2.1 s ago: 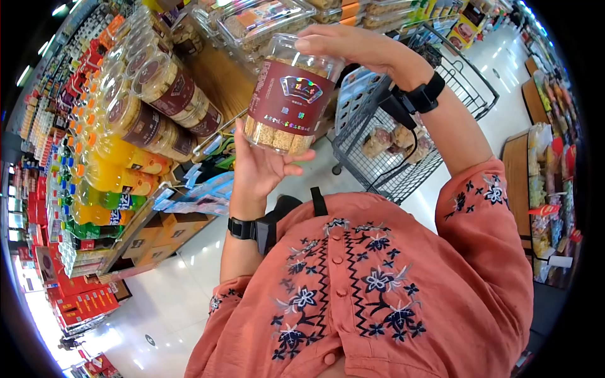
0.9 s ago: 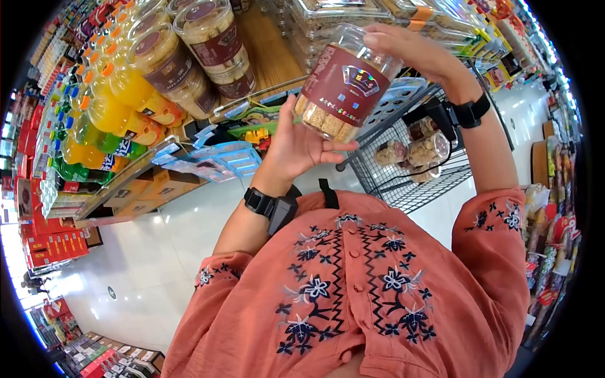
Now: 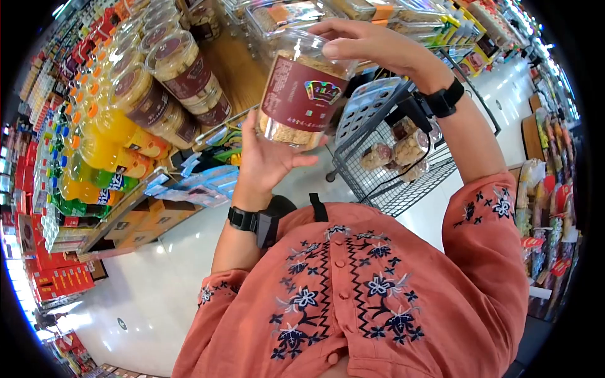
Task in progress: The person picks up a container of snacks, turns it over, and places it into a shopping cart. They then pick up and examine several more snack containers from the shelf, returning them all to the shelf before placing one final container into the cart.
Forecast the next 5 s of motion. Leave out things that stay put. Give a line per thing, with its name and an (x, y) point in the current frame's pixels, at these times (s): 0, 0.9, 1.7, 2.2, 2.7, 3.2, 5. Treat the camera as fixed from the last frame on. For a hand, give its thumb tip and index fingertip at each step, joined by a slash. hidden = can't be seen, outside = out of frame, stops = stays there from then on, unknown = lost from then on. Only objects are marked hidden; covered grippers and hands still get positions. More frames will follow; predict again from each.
clear tub of stick biscuits with maroon label: (302, 92) (240, 58) outside outside outside outside outside
left hand: (248, 107)/(299, 100) (211, 77)/(247, 61) (188, 7)/outside outside outside (132, 4)/outside (141, 24)/(178, 9)
right hand: (327, 56)/(310, 36) (250, 68)/(217, 7) outside outside outside outside outside

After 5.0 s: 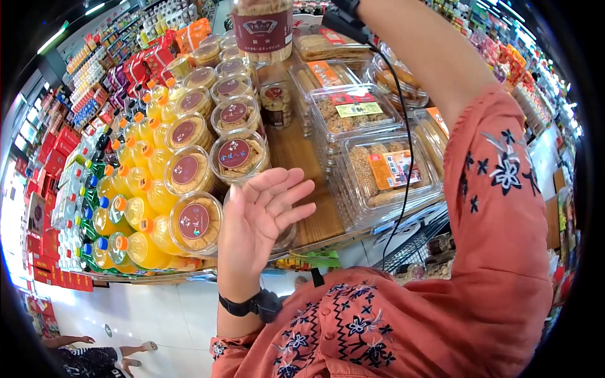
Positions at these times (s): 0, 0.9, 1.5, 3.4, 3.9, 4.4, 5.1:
clear tub of stick biscuits with maroon label: (263, 28) (269, 69) (269, 71) (276, 73) stops
left hand: (225, 183)/(282, 170) (217, 195)/(267, 187) (218, 189)/(266, 187) unknown
right hand: (243, 3)/outside (256, 68)/(268, 43) (256, 68)/(267, 47) unknown

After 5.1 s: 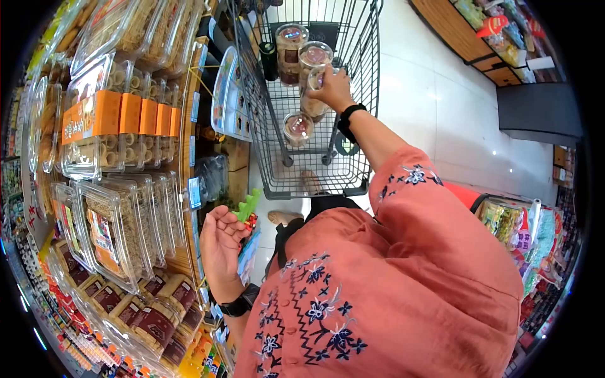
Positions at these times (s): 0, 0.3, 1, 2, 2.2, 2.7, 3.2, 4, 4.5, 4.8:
clear tub of round sesame cookies with maroon label: (317, 90) (339, 89) (332, 93) (291, 112) (247, 178) (185, 252) (174, 265) (182, 301) (161, 318) (154, 319)
left hand: (206, 217)/(224, 209) (204, 215)/(222, 209) (191, 244)/(205, 236) (197, 219)/(215, 210) (197, 221)/(220, 209) (154, 276)/(185, 233) (160, 300)/(174, 256) (169, 308)/(173, 289) (168, 336)/(160, 315) (166, 345)/(154, 321)
right hand: (307, 94)/(325, 63) (333, 86)/(352, 60) (323, 90)/(340, 66) (309, 103)/(301, 50) (286, 173)/(248, 89) (163, 302)/(116, 236) (142, 294)/(120, 223) (186, 341)/(131, 325) (158, 364)/(125, 332) (143, 355)/(116, 328)

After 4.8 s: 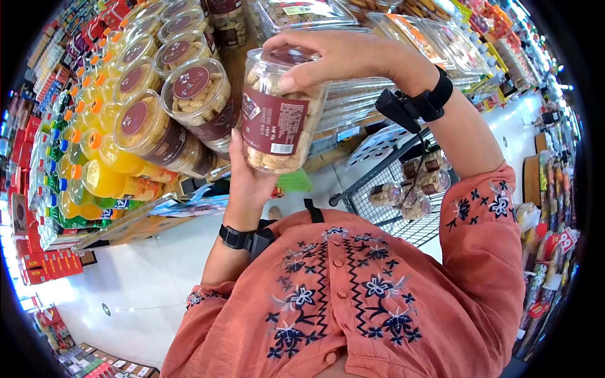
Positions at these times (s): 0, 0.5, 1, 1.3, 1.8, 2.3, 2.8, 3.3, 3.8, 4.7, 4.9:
clear tub of round sesame cookies with maroon label: (281, 111) (279, 107) (277, 107) (278, 106) (296, 102) (309, 100) (299, 91) (296, 109) (299, 123) (289, 138) (286, 136)
right hand: (283, 88)/(271, 50) (272, 80)/(270, 48) (273, 78)/(266, 46) (277, 78)/(265, 43) (340, 88)/(308, 34) (353, 92)/(335, 40) (333, 54)/(304, 19) (320, 89)/(287, 32) (342, 177)/(307, 90) (324, 187)/(298, 114) (319, 182)/(294, 112)

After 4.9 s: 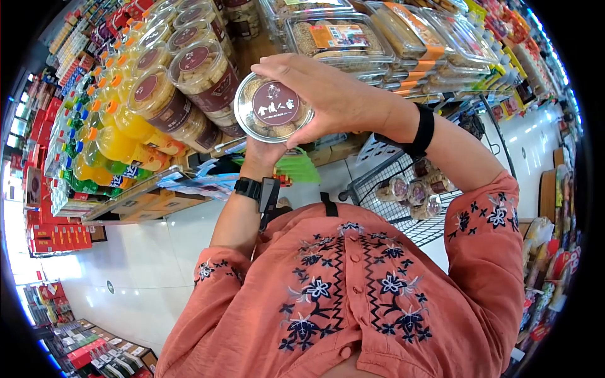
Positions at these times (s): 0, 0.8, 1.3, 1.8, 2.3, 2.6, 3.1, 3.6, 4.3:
clear tub of round sesame cookies with maroon label: (274, 107) (270, 100) (271, 93) stops
left hand: (255, 104)/(278, 93) (246, 100)/(274, 90) (252, 105)/(285, 106) (254, 107)/(285, 116) (255, 108)/(283, 117) (256, 110)/(280, 119) (313, 130)/(318, 138) (372, 157)/(369, 159) (370, 163)/(365, 168)
right hand: (289, 138)/(257, 67) (278, 115)/(245, 63) (272, 99)/(246, 57) (273, 97)/(249, 63) (281, 101)/(255, 73) (268, 103)/(248, 75) (332, 146)/(331, 134) (400, 192)/(407, 191) (392, 197)/(405, 175)

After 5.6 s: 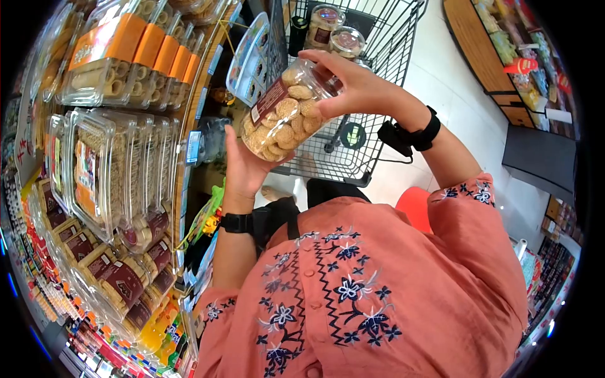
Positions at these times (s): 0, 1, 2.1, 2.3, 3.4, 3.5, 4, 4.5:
clear tub of round sesame cookies with maroon label: (287, 112) (167, 222) (151, 263) (155, 259) (143, 250) (145, 249) (136, 245) (135, 246)
left hand: (226, 124)/(268, 113) (143, 246)/(148, 218) (139, 298)/(131, 270) (139, 291)/(135, 262) (135, 277)/(142, 249) (135, 273)/(145, 246) (133, 286)/(143, 245) (132, 303)/(132, 266)
right hand: (318, 110)/(301, 55) (184, 298)/(116, 285) (170, 319)/(113, 311) (171, 320)/(116, 319) (153, 325)/(98, 290) (154, 319)/(98, 302) (128, 316)/(87, 283) (104, 300)/(81, 258)

